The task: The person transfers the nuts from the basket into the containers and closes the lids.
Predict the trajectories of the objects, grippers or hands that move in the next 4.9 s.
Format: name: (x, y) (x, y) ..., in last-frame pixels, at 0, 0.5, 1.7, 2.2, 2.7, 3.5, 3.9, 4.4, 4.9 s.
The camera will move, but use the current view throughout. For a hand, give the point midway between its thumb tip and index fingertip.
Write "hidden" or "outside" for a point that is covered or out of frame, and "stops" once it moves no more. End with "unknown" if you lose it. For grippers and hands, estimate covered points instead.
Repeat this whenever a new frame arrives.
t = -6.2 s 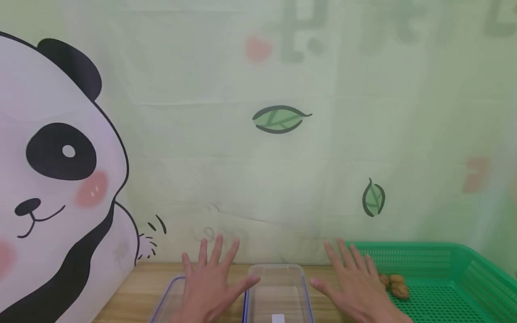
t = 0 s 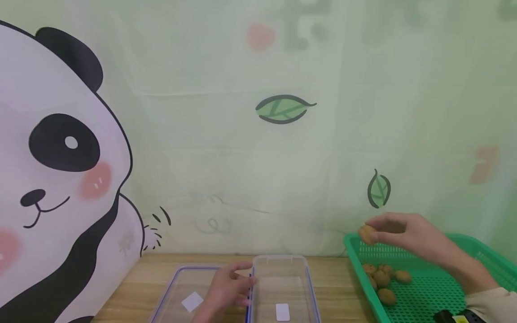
brown walnut: (368, 234) (349, 235) (292, 271) (273, 299) (265, 319) hidden hidden outside outside
right hand: (357, 224) (342, 226) (288, 260) (268, 284) (261, 304) (261, 316) (263, 316) (269, 297) (287, 264)

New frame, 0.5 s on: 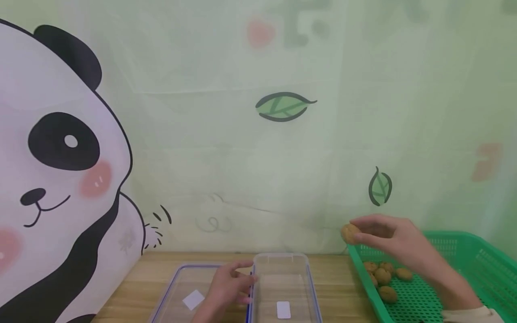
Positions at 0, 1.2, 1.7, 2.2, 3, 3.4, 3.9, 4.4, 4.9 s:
brown walnut: (350, 233) (293, 270) (274, 297) (266, 317) hidden hidden (268, 322) stops
right hand: (343, 224) (289, 258) (269, 282) (261, 302) (262, 314) (264, 314) (270, 295) (287, 262) (313, 235)

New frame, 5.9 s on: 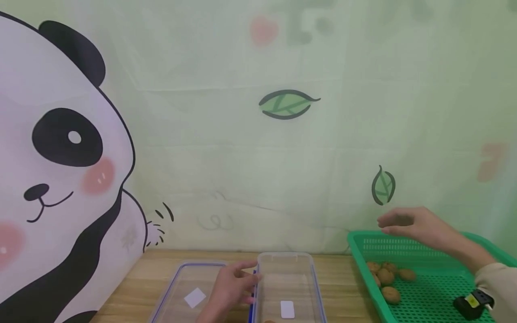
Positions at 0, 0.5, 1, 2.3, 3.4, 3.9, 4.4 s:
brown walnut: (407, 275) (407, 275) (407, 275) (408, 279) (386, 234) (365, 226) (344, 236)
right hand: (367, 220) (377, 233) (386, 248) (390, 263) (370, 223) (355, 217) (336, 226)

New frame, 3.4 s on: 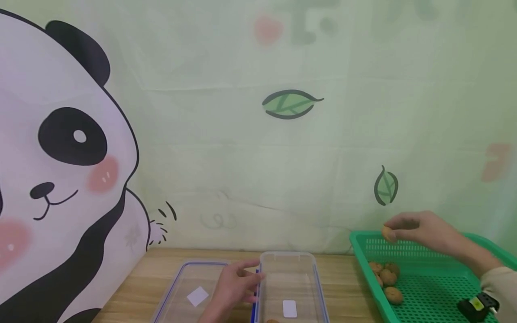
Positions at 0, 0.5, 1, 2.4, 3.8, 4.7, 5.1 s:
brown walnut: (389, 234) (368, 226) (347, 236) (291, 304) hidden hidden hidden
right hand: (373, 223) (357, 217) (338, 226) (283, 289) (281, 319) (283, 296) (297, 271)

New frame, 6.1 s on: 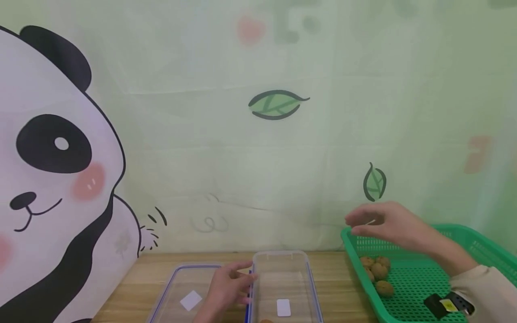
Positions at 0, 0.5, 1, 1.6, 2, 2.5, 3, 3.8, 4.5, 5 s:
brown walnut: (379, 271) (379, 271) (379, 271) (379, 271) (379, 272) (382, 276) (383, 277) (364, 241) (344, 233) (323, 247)
right hand: (339, 221) (350, 222) (357, 229) (363, 247) (363, 255) (366, 263) (366, 266) (353, 232) (337, 224) (319, 238)

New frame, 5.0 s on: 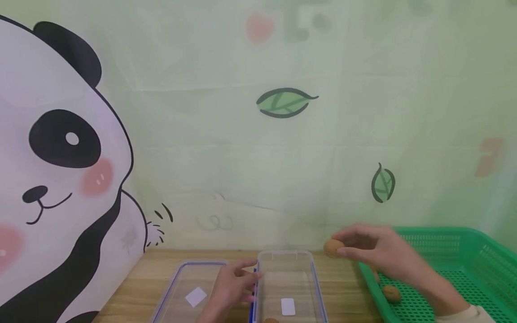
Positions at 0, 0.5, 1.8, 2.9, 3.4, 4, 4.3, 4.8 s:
brown walnut: (334, 248) (311, 276) (303, 319) hidden hidden hidden hidden hidden
right hand: (327, 238) (306, 265) (293, 308) (295, 304) (303, 281) (331, 245) (341, 230) (355, 223)

